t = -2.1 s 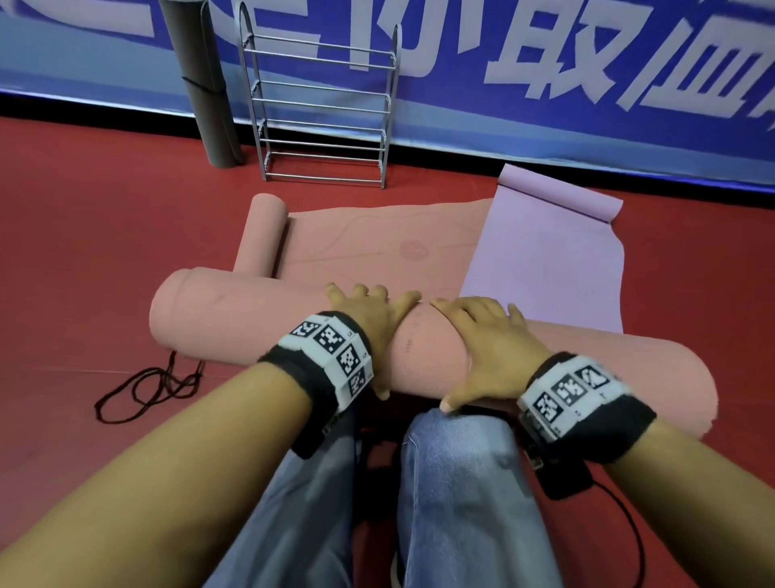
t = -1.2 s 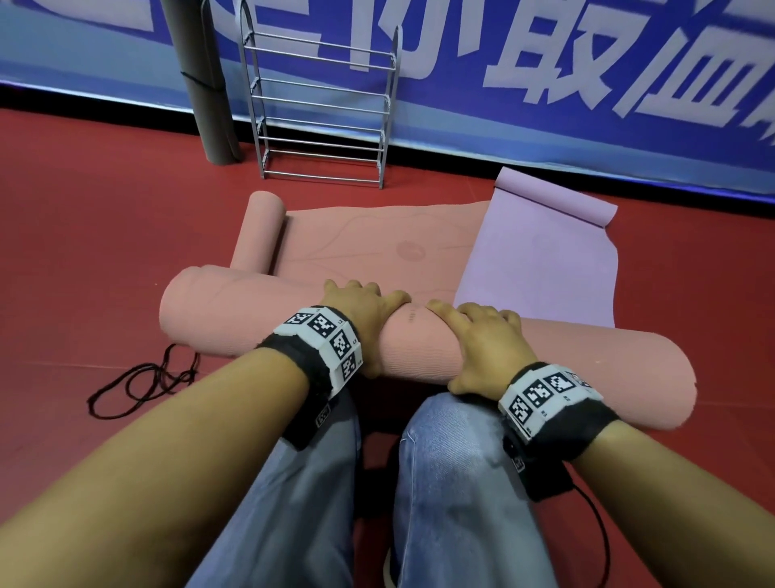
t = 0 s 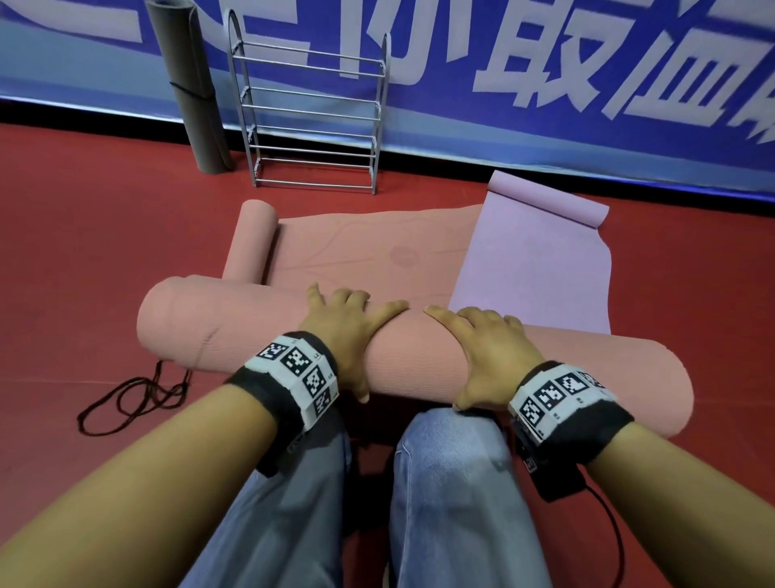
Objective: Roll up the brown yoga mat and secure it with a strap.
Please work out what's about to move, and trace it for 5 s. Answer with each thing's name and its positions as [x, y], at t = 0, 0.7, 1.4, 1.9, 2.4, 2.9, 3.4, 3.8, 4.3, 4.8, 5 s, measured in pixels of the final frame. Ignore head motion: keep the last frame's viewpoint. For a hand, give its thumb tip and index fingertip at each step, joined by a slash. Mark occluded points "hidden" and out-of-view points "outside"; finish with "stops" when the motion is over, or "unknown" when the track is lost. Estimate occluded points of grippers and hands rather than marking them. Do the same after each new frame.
rolled pinkish-brown yoga mat: [412, 352] [420, 358] [417, 351] [415, 352] [416, 357] [419, 384] [421, 384] [415, 370] [415, 357] [414, 352] [413, 350]
left hand: [363, 404]/[401, 302] [369, 409]/[406, 305] [371, 404]/[404, 298] [372, 399]/[404, 299] [376, 399]/[403, 314] [353, 427]/[398, 343] [368, 444]/[415, 330] [381, 419]/[412, 328] [374, 413]/[400, 300] [369, 400]/[392, 304] [369, 395]/[394, 304]
right hand: [453, 411]/[429, 304] [471, 406]/[427, 309] [441, 414]/[432, 304] [439, 417]/[423, 303] [451, 409]/[424, 306] [473, 436]/[417, 321] [465, 430]/[415, 327] [437, 441]/[417, 309] [436, 409]/[407, 302] [435, 407]/[414, 299] [438, 417]/[411, 298]

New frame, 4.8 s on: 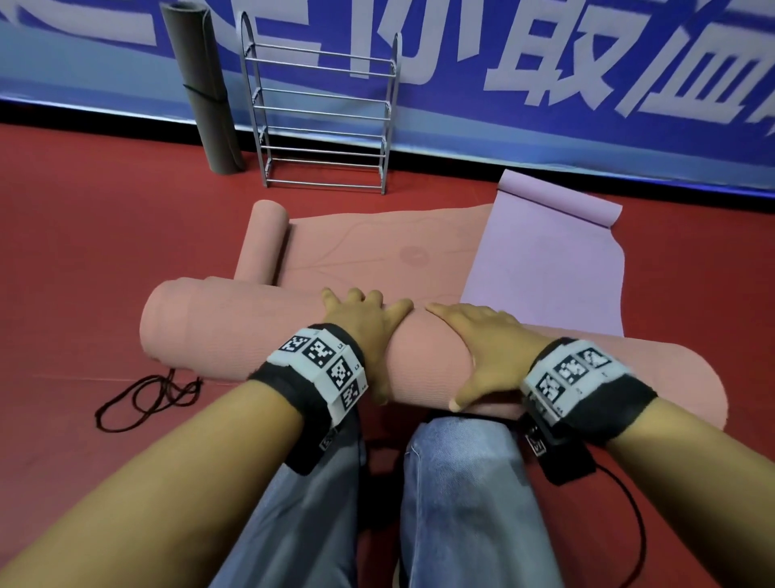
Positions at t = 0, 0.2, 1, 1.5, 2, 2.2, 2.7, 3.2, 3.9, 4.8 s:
rolled pinkish-brown yoga mat: [427, 354] [427, 352] [424, 350] [429, 370] [430, 364] [429, 360] [426, 349] [427, 352] [435, 358] [439, 351]
left hand: [383, 402]/[406, 306] [383, 397]/[407, 306] [372, 389]/[409, 302] [360, 409]/[415, 317] [368, 413]/[418, 307] [370, 404]/[416, 307] [378, 396]/[410, 293] [378, 391]/[409, 307] [370, 414]/[411, 299] [376, 391]/[412, 297]
right hand: [449, 409]/[427, 301] [451, 419]/[425, 300] [453, 408]/[422, 302] [478, 414]/[422, 313] [466, 416]/[436, 303] [446, 428]/[433, 305] [444, 399]/[425, 294] [449, 402]/[423, 303] stops

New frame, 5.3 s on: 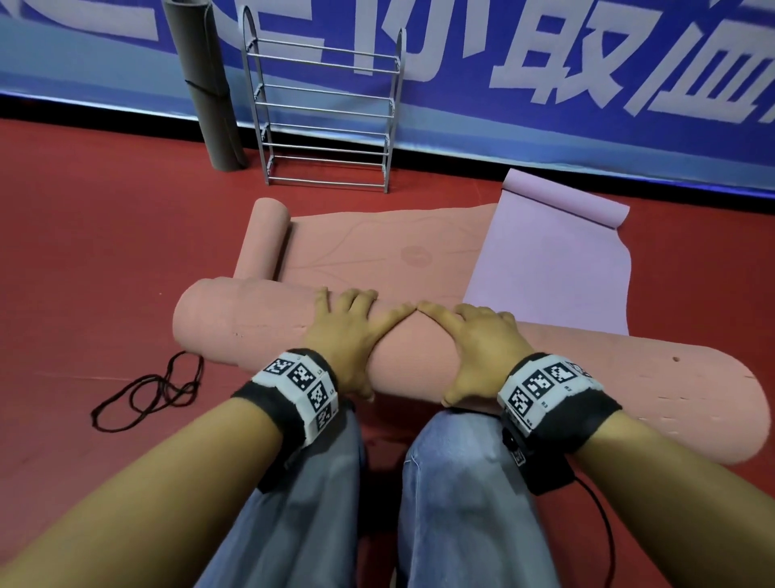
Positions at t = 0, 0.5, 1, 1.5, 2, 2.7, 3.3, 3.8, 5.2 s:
rolled pinkish-brown yoga mat: [434, 354] [441, 380] [438, 378] [437, 365] [431, 349] [443, 334] [366, 237] [377, 245] [393, 262]
left hand: [369, 403]/[407, 301] [366, 413]/[412, 320] [365, 420]/[414, 309] [372, 401]/[416, 298] [368, 356]/[365, 318] [398, 307]/[368, 338] [366, 231]/[330, 239] [391, 261]/[329, 212] [397, 152]/[400, 200]
right hand: [442, 404]/[420, 299] [470, 423]/[429, 313] [447, 437]/[426, 310] [432, 434]/[425, 301] [438, 396]/[427, 295] [454, 374]/[458, 287] [404, 326]/[430, 228] [373, 340]/[426, 260] [383, 319]/[423, 266]

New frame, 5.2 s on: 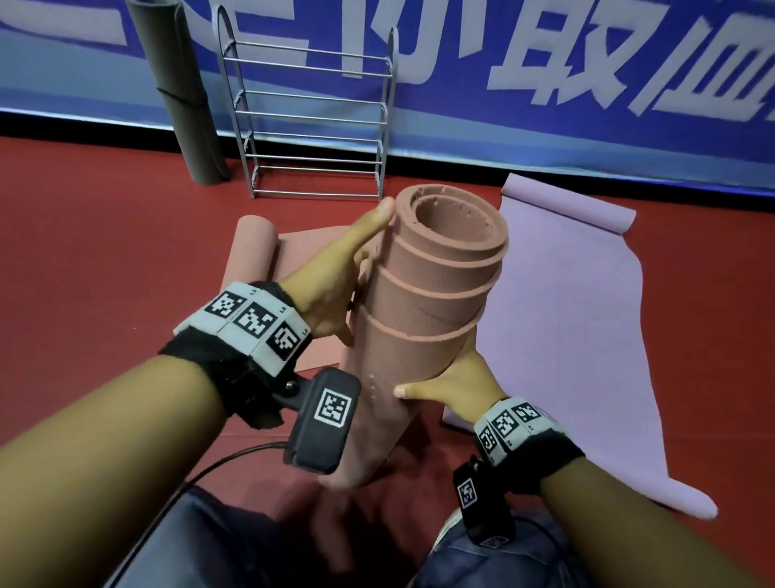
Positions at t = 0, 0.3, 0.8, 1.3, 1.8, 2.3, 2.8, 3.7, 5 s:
rolled pinkish-brown yoga mat: [406, 327] [397, 332] [385, 332] [370, 331] [360, 312] [349, 322] [334, 335] [370, 340] [362, 330]
left hand: [415, 204]/[413, 251] [417, 221]/[403, 248] [348, 261]/[337, 283] [323, 301]/[323, 319] [308, 271]/[313, 293] [303, 220]/[307, 258] [329, 263]/[311, 265] [355, 283]/[339, 261] [351, 279]/[332, 246]
right hand: [394, 396]/[438, 318] [399, 383]/[430, 309] [452, 199]/[422, 228] [413, 222]/[404, 238] [420, 187]/[391, 153] [382, 216]/[376, 185] [349, 268]/[354, 240] [402, 274]/[390, 237] [383, 284]/[389, 246]

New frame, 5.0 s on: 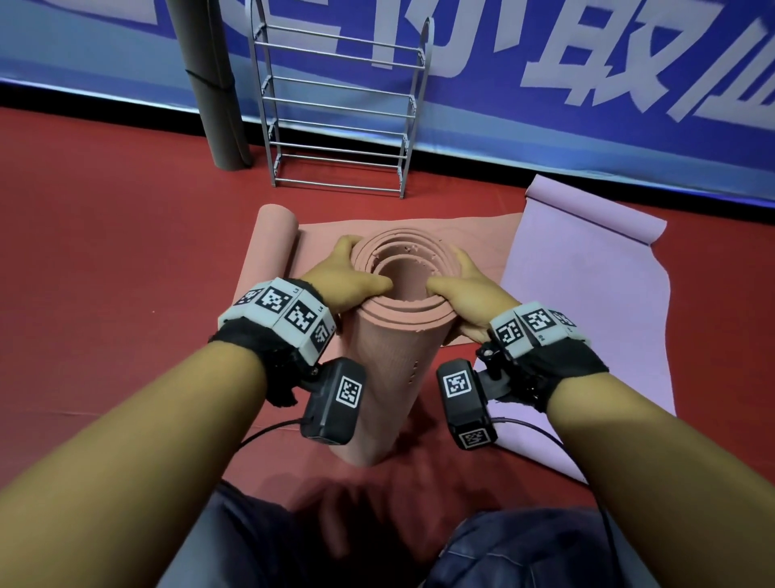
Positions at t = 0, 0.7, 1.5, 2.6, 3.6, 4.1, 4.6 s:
rolled pinkish-brown yoga mat: [394, 337] [387, 350] [361, 239] [282, 174] [260, 263] stops
black cord strap: hidden hidden hidden [160, 385] [160, 385] [168, 401] [169, 395]
left hand: [386, 283]/[366, 246] [383, 294]/[352, 265] [328, 236]/[322, 207] [262, 180]/[252, 151] [211, 327]/[215, 316] [190, 385]/[193, 380] [195, 375]/[191, 376]
right hand: [421, 291]/[426, 250] [392, 313]/[405, 316] [391, 231]/[390, 216] [301, 175]/[317, 149] [258, 303]/[264, 270] unknown

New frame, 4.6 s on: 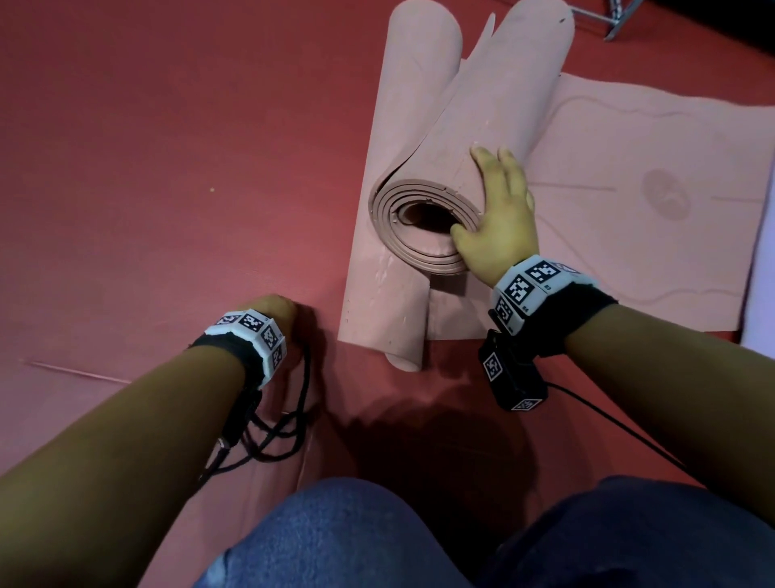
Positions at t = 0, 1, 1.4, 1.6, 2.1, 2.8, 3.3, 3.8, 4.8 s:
rolled pinkish-brown yoga mat: [472, 139] [576, 55] hidden hidden hidden hidden hidden hidden hidden
left hand: [297, 325]/[286, 322] [509, 130]/[462, 58] unknown
right hand: [462, 227]/[478, 148] [605, 116]/outside unknown

